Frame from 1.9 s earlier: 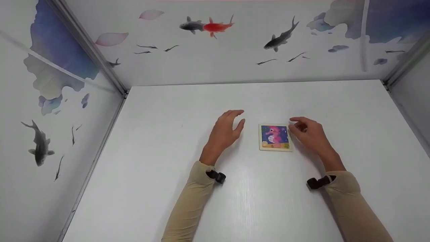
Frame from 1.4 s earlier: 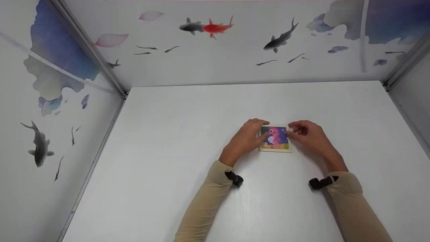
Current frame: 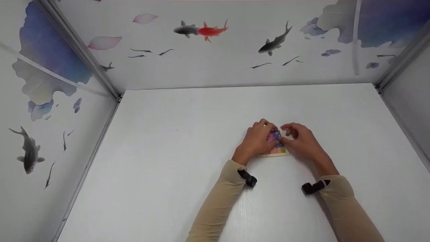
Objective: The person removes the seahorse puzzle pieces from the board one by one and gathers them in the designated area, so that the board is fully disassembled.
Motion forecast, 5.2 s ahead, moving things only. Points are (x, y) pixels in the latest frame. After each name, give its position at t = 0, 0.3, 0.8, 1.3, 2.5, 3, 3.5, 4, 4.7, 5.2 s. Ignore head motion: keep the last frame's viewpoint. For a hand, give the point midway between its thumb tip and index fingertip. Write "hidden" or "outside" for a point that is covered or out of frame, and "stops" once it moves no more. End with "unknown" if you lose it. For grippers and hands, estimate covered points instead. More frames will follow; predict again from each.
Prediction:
dark blue corner puzzle piece with bubbles: (277, 134) (277, 134) (277, 134) (277, 135) (278, 136) (278, 134) (275, 133) (267, 130) (249, 130) (250, 132)
left hand: (279, 136) (279, 136) (279, 136) (281, 135) (284, 135) (284, 135) (280, 133) (272, 130) (254, 130) (253, 132)

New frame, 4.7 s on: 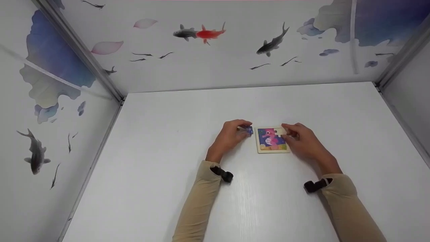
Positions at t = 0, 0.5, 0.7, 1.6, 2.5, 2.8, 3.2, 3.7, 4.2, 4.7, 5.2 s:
left hand: (253, 130) (252, 132) (252, 132) (261, 133) (278, 134) (277, 134) (277, 133) (277, 132) (276, 131) stops

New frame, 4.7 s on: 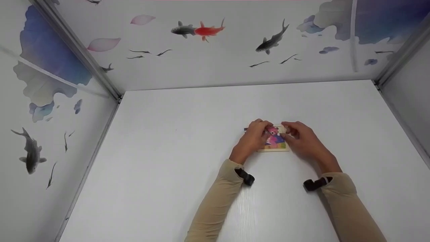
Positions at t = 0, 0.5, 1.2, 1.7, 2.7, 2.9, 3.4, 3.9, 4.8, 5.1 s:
pink seahorse head puzzle piece: (273, 130) (272, 129) (251, 125) (238, 131) stops
left hand: (273, 131) (272, 129) (250, 124) (238, 129) (238, 131) (238, 131) (239, 131) (238, 131) (261, 133) (268, 134)

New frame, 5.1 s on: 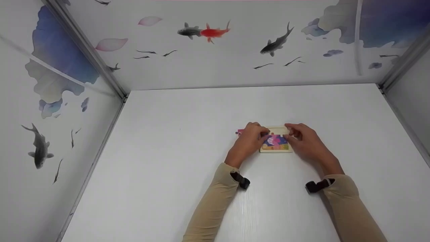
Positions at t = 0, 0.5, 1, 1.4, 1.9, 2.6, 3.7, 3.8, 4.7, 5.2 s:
teal corner puzzle piece: (264, 134) (264, 134) (264, 133) (264, 133) (263, 131) (254, 129) (230, 133) stops
left hand: (271, 135) (271, 135) (270, 135) (271, 134) (267, 131) (257, 129) (232, 134) (232, 134) (234, 133) (234, 131)

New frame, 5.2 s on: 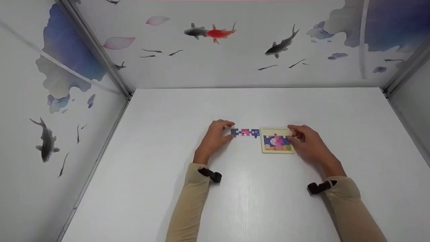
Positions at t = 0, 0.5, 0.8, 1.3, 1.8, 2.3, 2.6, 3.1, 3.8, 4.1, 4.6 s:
blue edge puzzle piece: (286, 141) (286, 141) (286, 141) (286, 141) (286, 141) (286, 141) (286, 141) (284, 141) (284, 138) (279, 134) (261, 136)
left hand: (237, 130) (272, 137) (286, 141) (286, 141) (286, 141) (284, 139) (284, 138) (284, 137) (283, 135) (278, 133) (260, 134)

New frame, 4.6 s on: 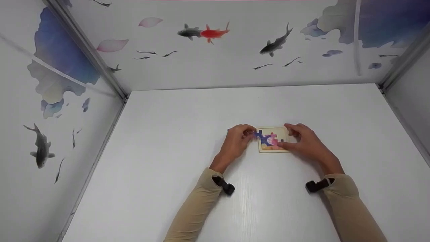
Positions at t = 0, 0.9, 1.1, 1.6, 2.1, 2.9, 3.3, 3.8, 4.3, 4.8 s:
left hand: (257, 134) (252, 142) (253, 142) (253, 142) (256, 139) (277, 139) stops

